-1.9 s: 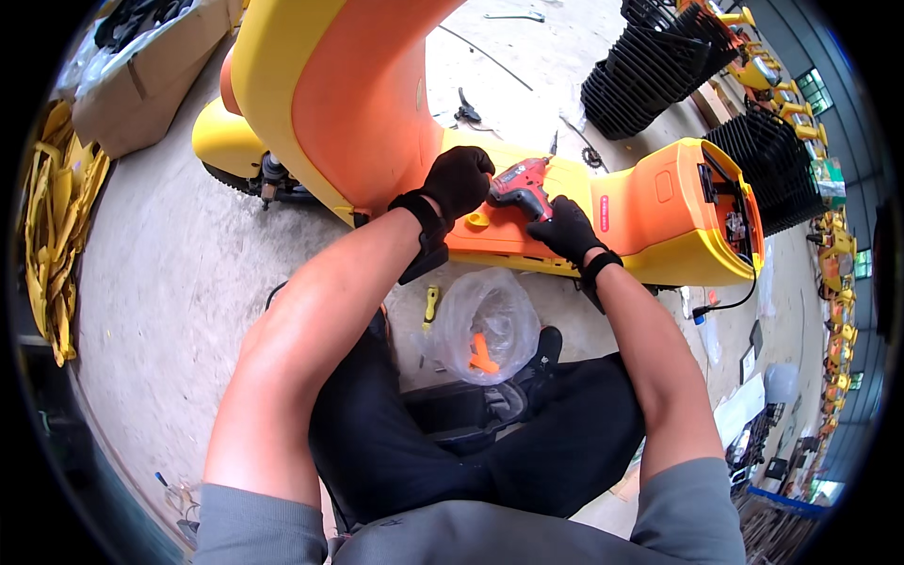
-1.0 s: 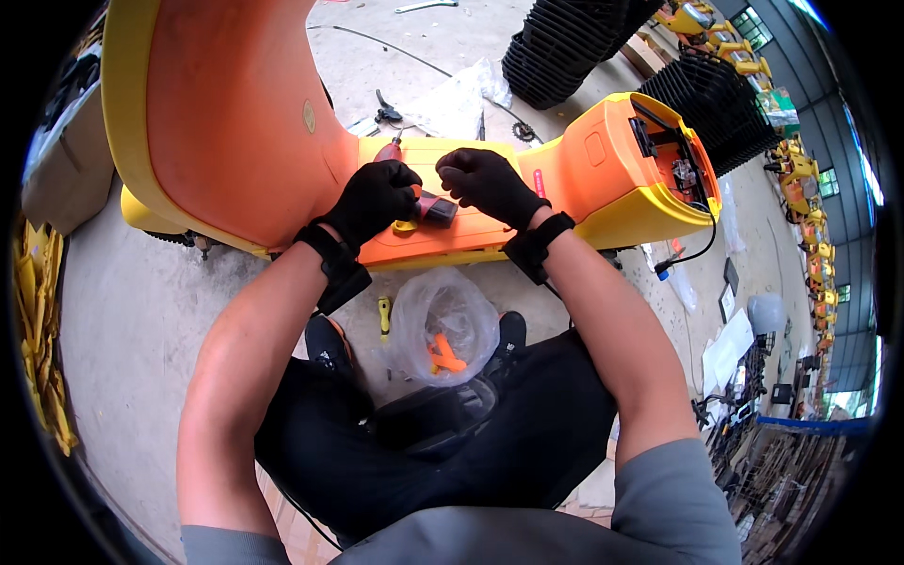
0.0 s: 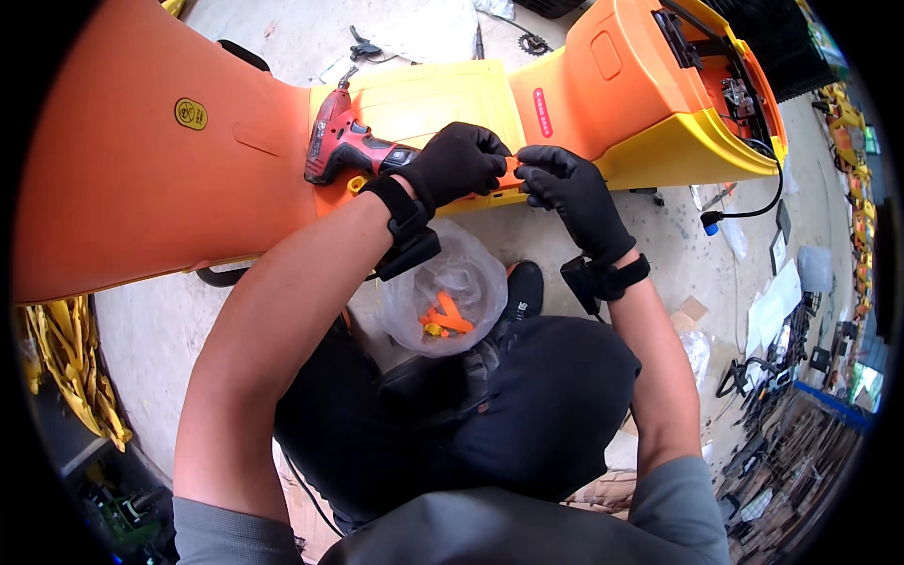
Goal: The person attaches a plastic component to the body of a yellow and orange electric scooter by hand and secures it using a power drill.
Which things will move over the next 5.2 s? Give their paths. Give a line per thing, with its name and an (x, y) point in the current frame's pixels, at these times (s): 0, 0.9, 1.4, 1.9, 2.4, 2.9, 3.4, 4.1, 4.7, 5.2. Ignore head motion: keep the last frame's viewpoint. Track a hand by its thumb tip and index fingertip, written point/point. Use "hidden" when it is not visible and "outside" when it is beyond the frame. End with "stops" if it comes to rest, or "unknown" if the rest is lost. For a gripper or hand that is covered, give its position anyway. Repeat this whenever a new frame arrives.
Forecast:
small round orange cap: (511, 161) (497, 180) (530, 181) (522, 161) (525, 159) (529, 157) (528, 158) (527, 158) (527, 158) hidden
left hand: (507, 163)/(503, 166) (509, 203)/(501, 178) (506, 194)/(499, 176) (501, 194)/(495, 179) (504, 198)/(497, 185) (503, 197)/(494, 183) (498, 202)/(488, 190) (497, 203)/(487, 192) (495, 208)/(484, 195) (483, 207)/(480, 199)
right hand: (532, 174)/(522, 162) (513, 216)/(503, 191) (535, 182)/(535, 177) (529, 155)/(531, 156) (530, 153)/(534, 154) (533, 154)/(543, 158) (532, 152)/(526, 162) (528, 155)/(531, 170) stops

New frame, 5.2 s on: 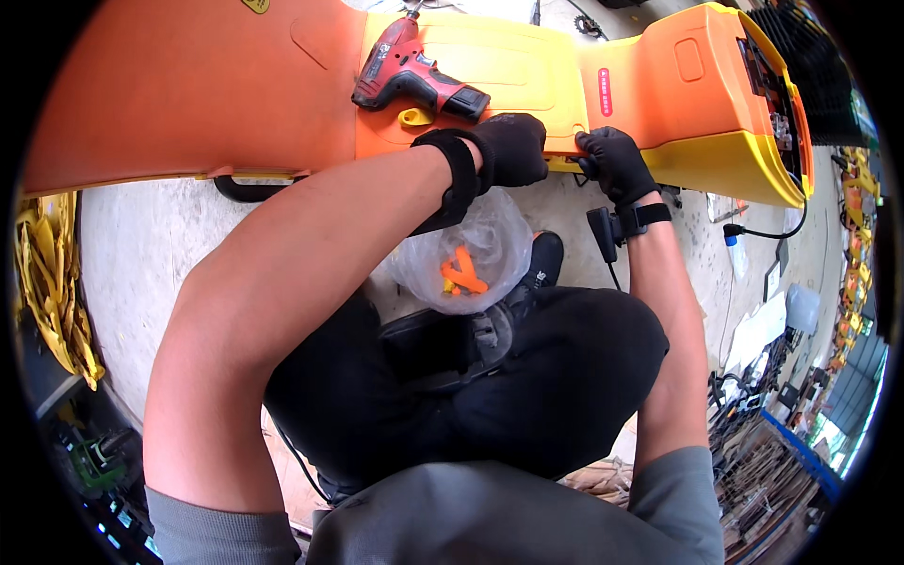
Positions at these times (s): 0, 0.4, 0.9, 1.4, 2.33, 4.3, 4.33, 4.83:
left hand: (538, 168)/(531, 159) (533, 168)/(523, 161) (533, 173)/(520, 161) (526, 174)/(514, 162) (524, 179)/(514, 168) (466, 194)/(455, 176) (464, 194)/(453, 176) (403, 273)/(440, 238)
right hand: (577, 134)/(582, 143) (576, 128)/(571, 135) (576, 128)/(570, 132) (582, 142)/(571, 134) (580, 136)/(575, 136) (598, 167)/(588, 167) (588, 180)/(579, 180) (522, 241)/(518, 227)

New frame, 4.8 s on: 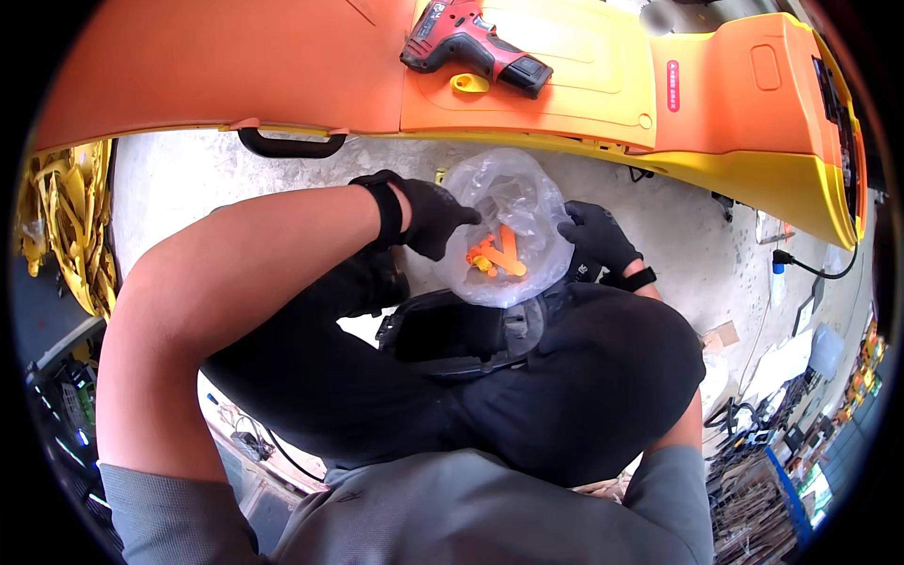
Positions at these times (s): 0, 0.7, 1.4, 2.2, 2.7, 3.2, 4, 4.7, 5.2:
clear plastic bag of orange parts: (506, 229) (531, 233) (608, 214) (823, 298) (645, 52) (708, 141) (751, 83) (833, 80) (790, 173)
left hand: (436, 248)/(478, 215) (460, 278)/(465, 267) (533, 219)/(530, 210) (593, 190)/(655, 65) (557, 111)/(557, 87) (549, 156)/(566, 142) (587, 78)/(578, 75) (686, 202)/(684, 165) (586, 159)/(567, 138)
right hand: (564, 229)/(562, 213) (583, 215)/(599, 181) (662, 229)/(660, 221) (820, 224)/(814, 178) (810, 99)/(799, 36) (781, 159)/(787, 115) unknown

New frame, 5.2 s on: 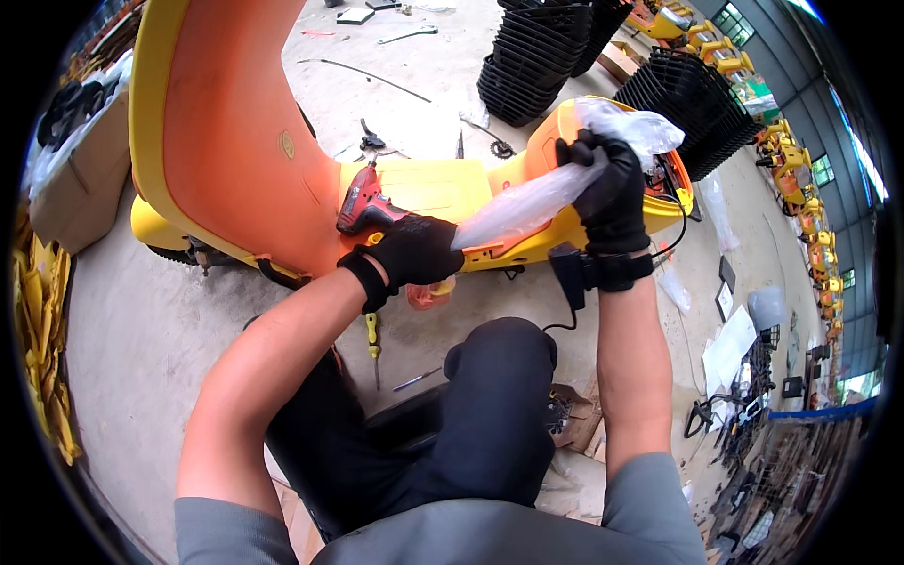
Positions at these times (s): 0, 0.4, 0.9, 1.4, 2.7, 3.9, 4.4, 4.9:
clear plastic bag of orange parts: (530, 202) (535, 217) (496, 219) (466, 228) (456, 210) (487, 145) (453, 197) (424, 177)
left hand: (454, 259)/(442, 253) (508, 278)/(514, 217) (476, 240)/(471, 235) (436, 237)/(435, 225) (432, 186)/(438, 175) (489, 189)/(476, 173) (446, 178)/(453, 167) (421, 161)/(432, 159)
right hand: (598, 130)/(586, 120) (626, 119)/(608, 107) (646, 124)/(649, 119) (492, 250)/(486, 220) (473, 184)/(481, 144) (499, 162)/(506, 140) (467, 171)/(470, 158) (433, 158)/(444, 153)

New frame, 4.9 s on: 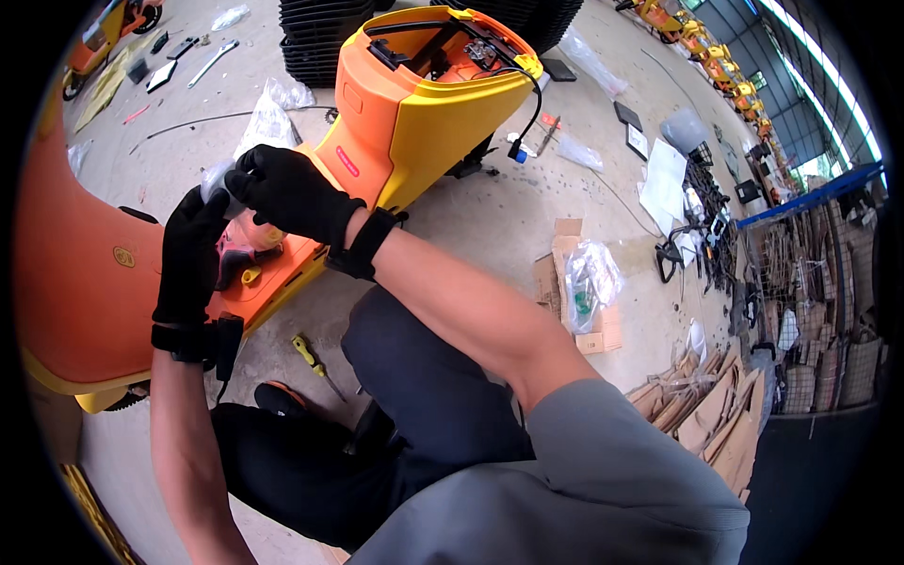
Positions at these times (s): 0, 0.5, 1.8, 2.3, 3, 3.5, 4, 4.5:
clear plastic bag of orange parts: (237, 205) (486, 169) (592, 273) hidden hidden hidden hidden hidden
small yellow plastic hook: (250, 275) (250, 275) (250, 275) (250, 275) (250, 275) (241, 267) (231, 258) (221, 248)
left hand: (223, 194)/(238, 182) (243, 221)/(249, 203) (279, 268)/(280, 264) (262, 265)/(257, 262) (235, 300)/(230, 297) (246, 308)/(241, 301) (245, 303)/(237, 289) (225, 263)/(202, 232)
right hand: (234, 183)/(246, 169) (522, 153)/(523, 150) (606, 284)/(607, 289) (506, 248)/(502, 247) (266, 259)/(261, 253) (264, 280)/(260, 282) (252, 277)/(238, 281) (217, 241)/(208, 239)

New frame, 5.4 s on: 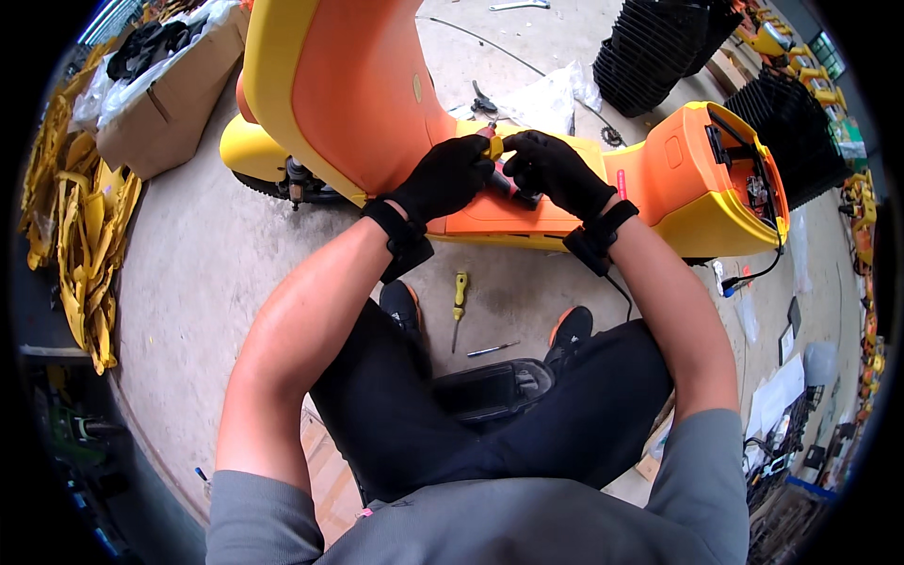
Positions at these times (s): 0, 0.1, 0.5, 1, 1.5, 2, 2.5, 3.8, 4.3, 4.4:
small yellow plastic hook: (494, 145) (490, 142) (487, 142) (486, 143) (490, 147) (488, 144) (481, 147) (473, 187) (485, 197) (482, 196)
left hand: (493, 164)/(491, 157) (488, 162)/(488, 164) (488, 156)/(494, 165) (483, 161)/(485, 166) (484, 162)/(490, 164) (484, 162)/(493, 160) (475, 176)/(483, 175) (476, 191)/(474, 193) (488, 199)/(480, 203) (484, 200)/(476, 205)
right hand: (514, 137)/(508, 155) (514, 137)/(509, 151) (510, 135)/(499, 141) (499, 153)/(495, 149) (502, 150)/(502, 155) (503, 149)/(497, 149) (503, 148)/(499, 147) (601, 433)/(599, 429) stops

